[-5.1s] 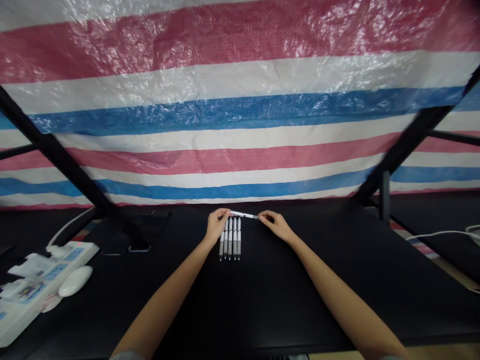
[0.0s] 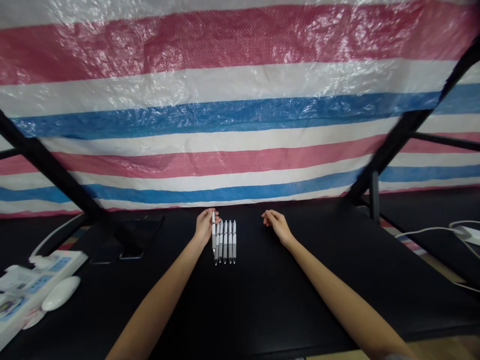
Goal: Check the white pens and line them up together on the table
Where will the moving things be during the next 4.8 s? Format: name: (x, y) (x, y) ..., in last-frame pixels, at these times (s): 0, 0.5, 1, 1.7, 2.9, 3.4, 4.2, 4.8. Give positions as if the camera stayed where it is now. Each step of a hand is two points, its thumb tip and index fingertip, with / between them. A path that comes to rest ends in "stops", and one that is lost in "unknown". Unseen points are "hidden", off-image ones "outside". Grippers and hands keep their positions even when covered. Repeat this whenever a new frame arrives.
white pen with gray grip: (214, 231) (212, 231) (213, 237) (209, 245) (231, 244) (255, 235) (259, 234) (259, 234)
white pen with gray grip: (217, 242) (217, 242) (217, 242) (217, 242) (235, 245) (259, 236) (264, 234) (264, 234)
white pen with gray grip: (221, 242) (221, 242) (221, 242) (221, 242) (239, 243) (263, 235) (268, 233) (268, 233)
white pen with gray grip: (226, 242) (226, 242) (226, 242) (226, 242) (243, 243) (267, 236) (272, 234) (272, 234)
white pen with gray grip: (230, 242) (230, 242) (230, 242) (230, 242) (246, 243) (270, 236) (276, 234) (276, 234)
white pen with gray grip: (234, 242) (234, 242) (234, 242) (234, 242) (250, 243) (273, 236) (279, 234) (279, 234)
left hand: (214, 207)/(214, 210) (212, 207)/(212, 208) (216, 208)/(216, 207) (227, 221)/(230, 217) (238, 239)/(233, 238) (255, 239)/(254, 230) (215, 217)/(217, 215) (216, 217)/(217, 217)
right hand: (266, 210)/(262, 217) (265, 210)/(262, 217) (265, 210)/(262, 217) (265, 210)/(262, 218) (266, 211)/(263, 219) (271, 211)/(270, 218) (278, 206)/(275, 213) (277, 206)/(274, 214)

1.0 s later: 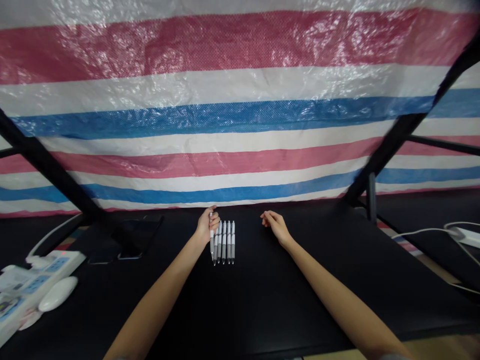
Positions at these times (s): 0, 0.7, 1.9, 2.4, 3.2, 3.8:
white pen with gray grip: (211, 237) (208, 245) (229, 245) (253, 236) (258, 234) (258, 234)
white pen with gray grip: (216, 243) (216, 243) (234, 245) (258, 237) (262, 234) (262, 234)
white pen with gray grip: (220, 242) (220, 242) (238, 243) (262, 236) (267, 233) (267, 233)
white pen with gray grip: (224, 242) (224, 242) (241, 243) (265, 237) (270, 234) (270, 234)
white pen with gray grip: (229, 242) (229, 242) (245, 243) (268, 237) (274, 234) (274, 234)
white pen with gray grip: (233, 242) (233, 242) (249, 243) (271, 237) (277, 234) (277, 234)
left hand: (216, 208)/(215, 207) (226, 221)/(229, 217) (237, 239)/(232, 238) (254, 239)/(253, 231) (214, 218)/(216, 215) (215, 218)/(216, 218)
right hand: (264, 210)/(261, 218) (264, 210)/(261, 218) (264, 211)/(262, 219) (270, 211)/(268, 219) (276, 207)/(273, 214) (276, 207)/(273, 215)

